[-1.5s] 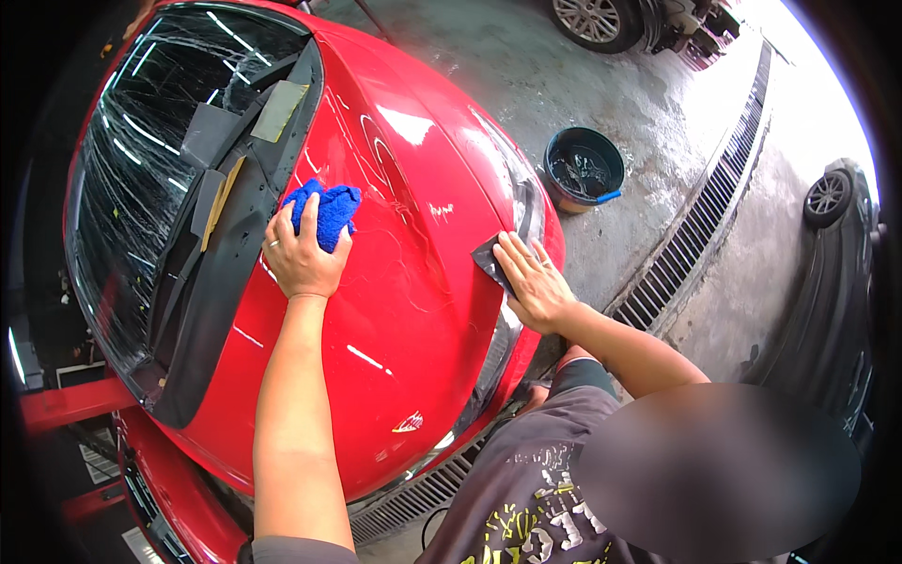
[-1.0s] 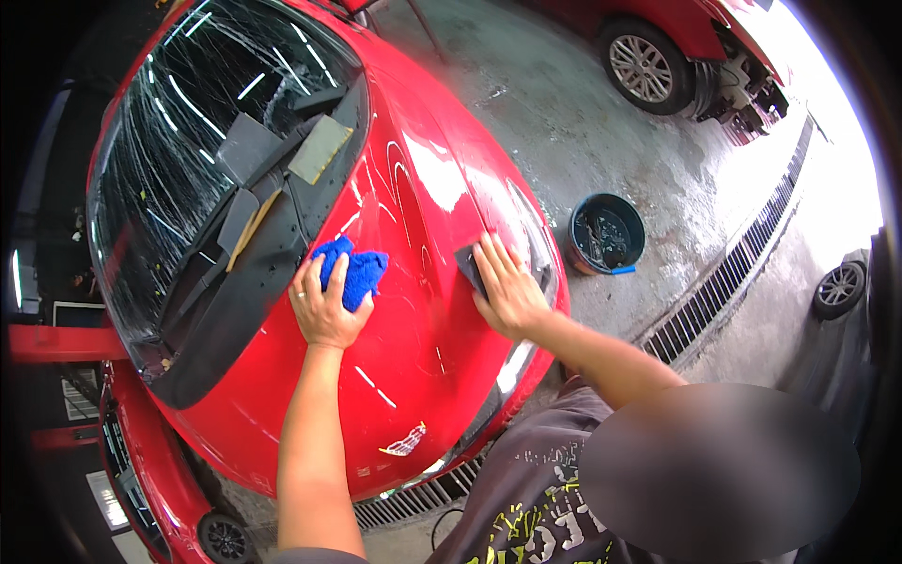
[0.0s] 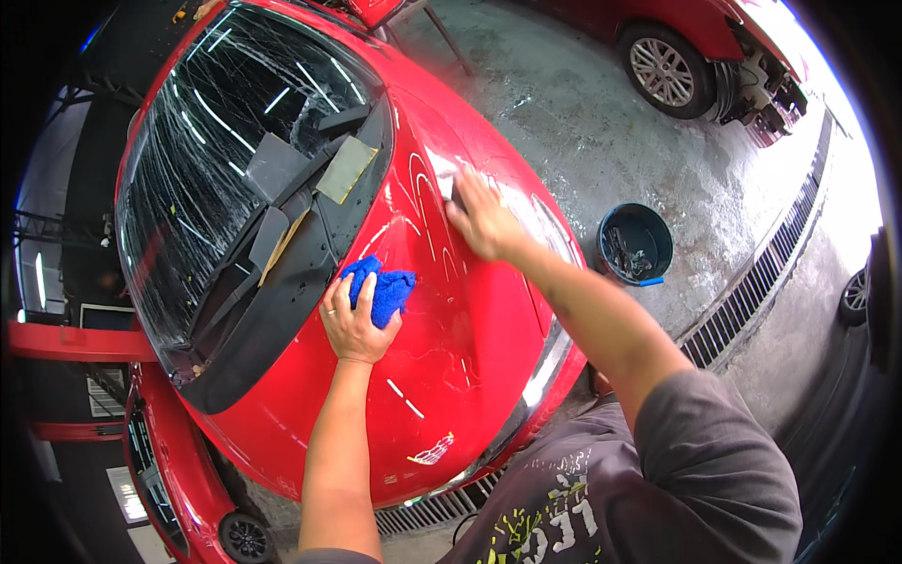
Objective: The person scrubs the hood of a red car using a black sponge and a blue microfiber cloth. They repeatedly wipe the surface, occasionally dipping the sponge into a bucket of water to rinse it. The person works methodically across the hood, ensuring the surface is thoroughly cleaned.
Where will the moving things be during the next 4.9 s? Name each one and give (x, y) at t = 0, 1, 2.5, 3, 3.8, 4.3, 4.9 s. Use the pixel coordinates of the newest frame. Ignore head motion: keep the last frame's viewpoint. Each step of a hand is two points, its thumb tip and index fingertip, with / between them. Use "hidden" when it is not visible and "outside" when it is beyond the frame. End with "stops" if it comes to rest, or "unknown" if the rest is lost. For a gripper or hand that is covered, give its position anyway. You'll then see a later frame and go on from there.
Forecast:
blue microfiber cloth: (378, 290) (390, 170) (370, 258) (367, 259) (368, 263) (369, 258) (368, 268)
flat black sponge: (454, 192) (513, 260) (461, 273) (455, 240) (470, 254) (441, 180) (441, 191)
left hand: (389, 309)/(369, 275) (400, 179)/(383, 168) (382, 267)/(363, 247) (382, 266)/(360, 247) (381, 270)/(358, 250) (384, 269)/(362, 247) (381, 276)/(358, 254)
right hand: (450, 227)/(463, 193) (507, 278)/(499, 237) (462, 288)/(461, 245) (457, 255)/(461, 217) (477, 277)/(471, 231) (450, 214)/(447, 175) (457, 209)/(441, 170)

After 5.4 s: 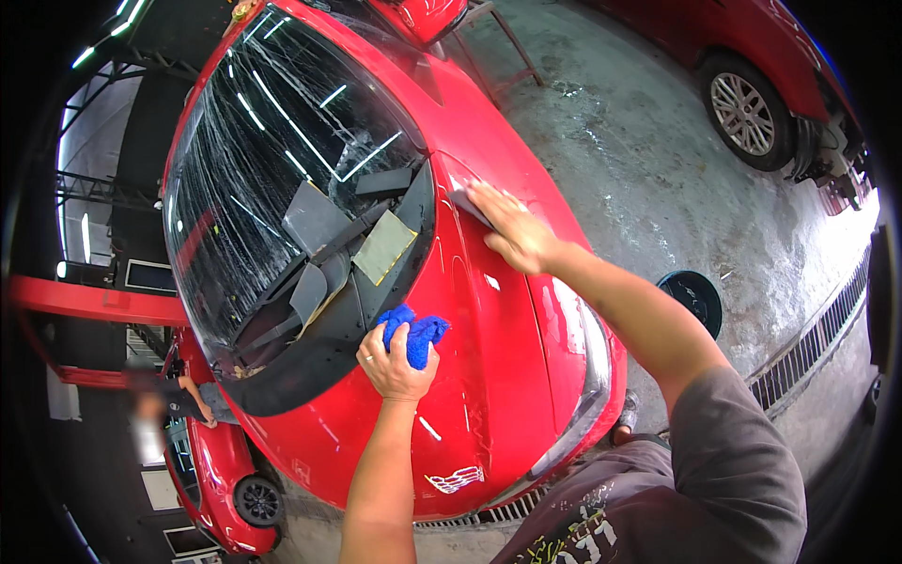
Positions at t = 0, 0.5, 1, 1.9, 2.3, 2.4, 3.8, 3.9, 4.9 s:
blue microfiber cloth: (413, 334) (411, 338) (412, 333) (410, 333) (409, 334) (411, 328) (489, 425) (487, 432) (353, 446)
flat black sponge: (469, 206) (478, 274) (486, 342) (495, 336) (509, 350) (499, 289) (641, 366) (639, 384) (635, 535)
left hand: (425, 344)/(403, 324) (424, 345)/(404, 326) (423, 343)/(402, 325) (423, 340)/(401, 323) (421, 342)/(399, 324) (424, 338)/(402, 320) (519, 431)/(503, 419) (515, 442)/(502, 430) (384, 456)/(348, 437)
right hand: (495, 244)/(473, 195) (475, 221)/(449, 176) (488, 360)/(494, 310) (497, 355)/(508, 307) (514, 379)/(519, 329) (502, 325)/(511, 275) (645, 374)/(658, 358) (642, 391)/(656, 374) (631, 541)/(649, 534)

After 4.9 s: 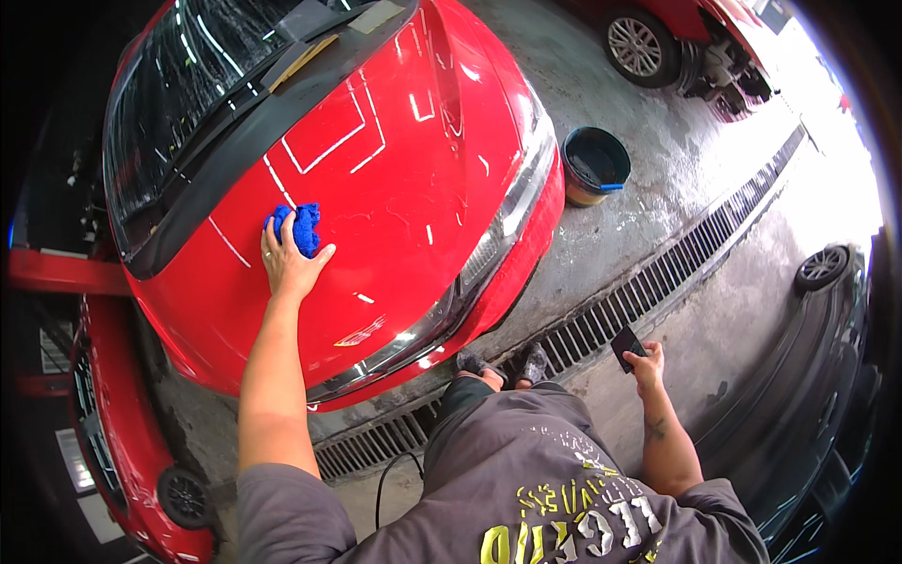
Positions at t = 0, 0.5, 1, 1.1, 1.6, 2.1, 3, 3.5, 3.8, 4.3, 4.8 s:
blue microfiber cloth: (295, 228) (408, 226) (332, 140) (338, 146) (340, 144) (334, 148) (424, 78) (333, 135) (340, 133) stops
flat black sponge: (627, 348) (575, 311) (457, 218) (462, 223) (455, 76) hidden hidden hidden hidden hidden (471, 203)
left hand: (329, 247)/(291, 211) (420, 236)/(415, 222) (351, 147)/(344, 128) (347, 154)/(341, 133) (351, 160)/(343, 133) (346, 161)/(340, 130) (433, 82)/(414, 70) (344, 148)/(334, 124) (350, 145)/(338, 118) stops
right hand: (626, 354)/(641, 344) (567, 321)/(572, 316) (432, 238)/(446, 203) (437, 248)/(451, 212) (430, 99)/(441, 73) (427, 109)/(436, 82) (439, 213)/(446, 176) (446, 200)/(452, 163) (441, 191)/(451, 155) (449, 219)/(459, 180) (448, 231)/(458, 192)

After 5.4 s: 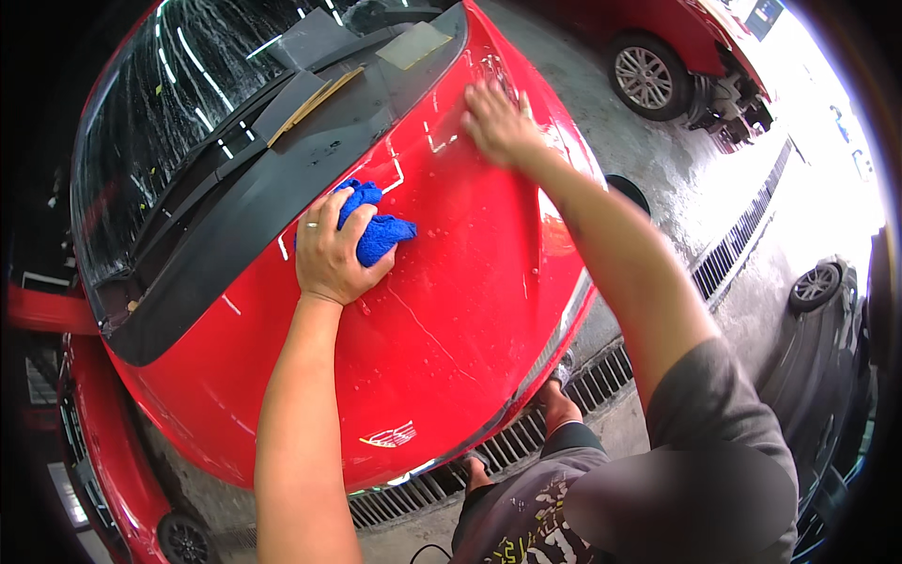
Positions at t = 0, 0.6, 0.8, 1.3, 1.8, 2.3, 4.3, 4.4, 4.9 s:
blue microfiber cloth: (372, 226) (367, 222) (367, 229) (364, 225) (368, 214) (362, 204) (439, 315) (467, 324) (404, 345)
left hand: (385, 242)/(369, 210) (387, 241)/(369, 208) (384, 248)/(367, 216) (382, 239)/(366, 205) (380, 222)/(368, 192) (374, 211)/(360, 181) (447, 327)/(446, 313) (472, 333)/(472, 317) (421, 354)/(417, 341)
right hand: (461, 126)/(469, 94) (478, 195)/(488, 157) (456, 96)/(469, 68) (476, 183)/(487, 145) (487, 353)/(511, 318) (483, 365)/(514, 339) (442, 397)/(465, 361) (439, 411)/(459, 374) (449, 368)/(476, 338)

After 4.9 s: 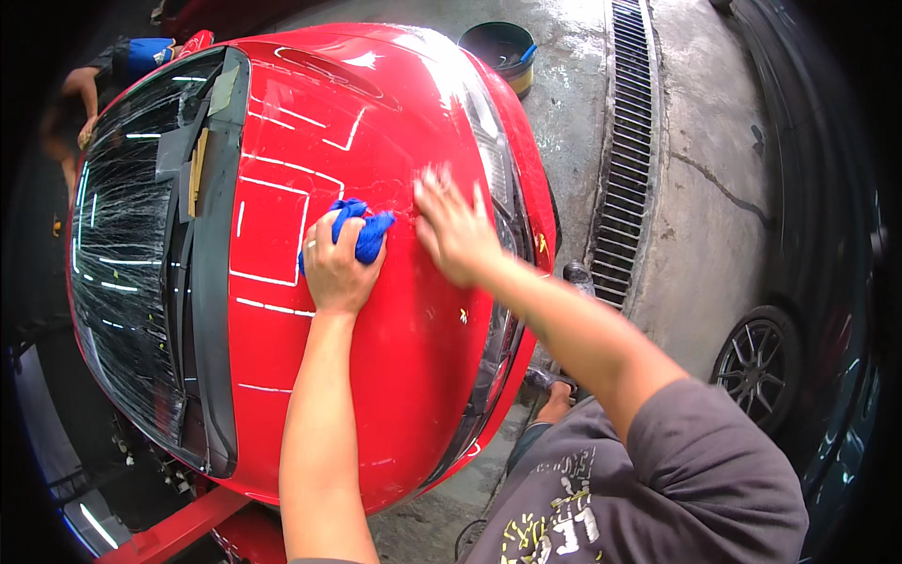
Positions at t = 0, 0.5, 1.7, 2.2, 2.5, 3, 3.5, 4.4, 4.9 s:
blue microfiber cloth: (358, 233) (359, 256) (351, 259) (356, 257) (355, 267) (354, 269) (362, 258) (341, 216) (324, 165)
flat black sponge: hidden hidden hidden hidden hidden hidden hidden (569, 144) (519, 144)
left hand: (382, 232)/(362, 220) (380, 264)/(359, 236) (370, 266)/(352, 239) (373, 266)/(356, 239) (369, 277)/(351, 250) (372, 277)/(355, 248) (381, 271)/(362, 242) (361, 206)/(324, 197) (521, 143)/(497, 157)
right hand: (424, 231)/(425, 191) (443, 218)/(451, 181) (467, 304)/(474, 258) (465, 219)/(469, 177) (474, 293)/(472, 245) (464, 240)/(465, 197) (447, 188)/(452, 152) (562, 121)/(546, 124) (513, 132)/(513, 145)

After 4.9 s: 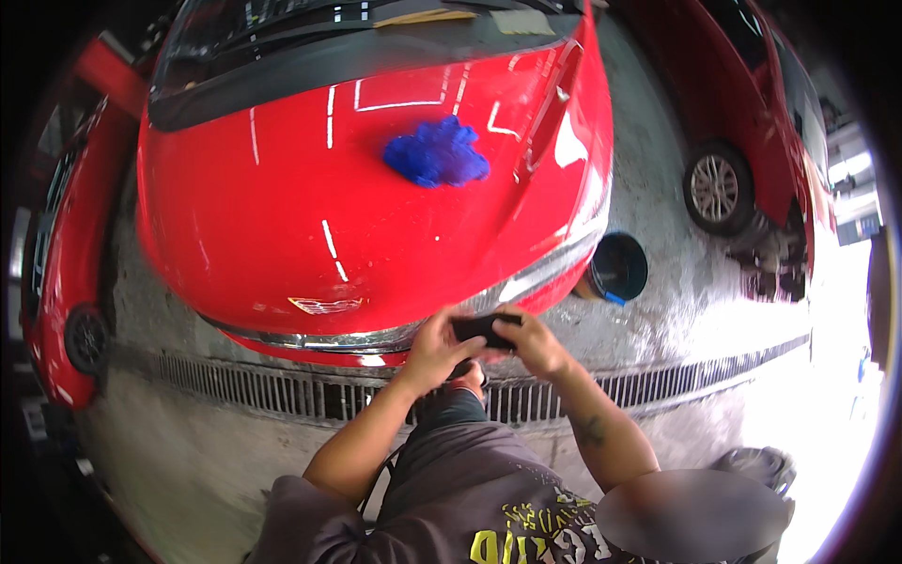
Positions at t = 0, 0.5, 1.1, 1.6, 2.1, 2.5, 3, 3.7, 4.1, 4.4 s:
blue microfiber cloth: (435, 154) (435, 154) (379, 205) (400, 199) stops
flat black sponge: (485, 330) (337, 337) (417, 278) (382, 284) (342, 290) (414, 287) (380, 299) (410, 300) (389, 301) (310, 311)
left hand: (481, 335)/(470, 312) (356, 343)/(346, 345) (444, 257)/(409, 274) (367, 275)/(336, 290) (370, 276)/(339, 287) (427, 275)/(393, 288) (405, 287)/(373, 300) (422, 283)/(391, 302) (410, 285)/(379, 303) (335, 293)/(308, 312)
right hand: (496, 322)/(486, 321) (470, 168)/(448, 134) (391, 217)/(386, 207) (413, 213)/(399, 205) stops

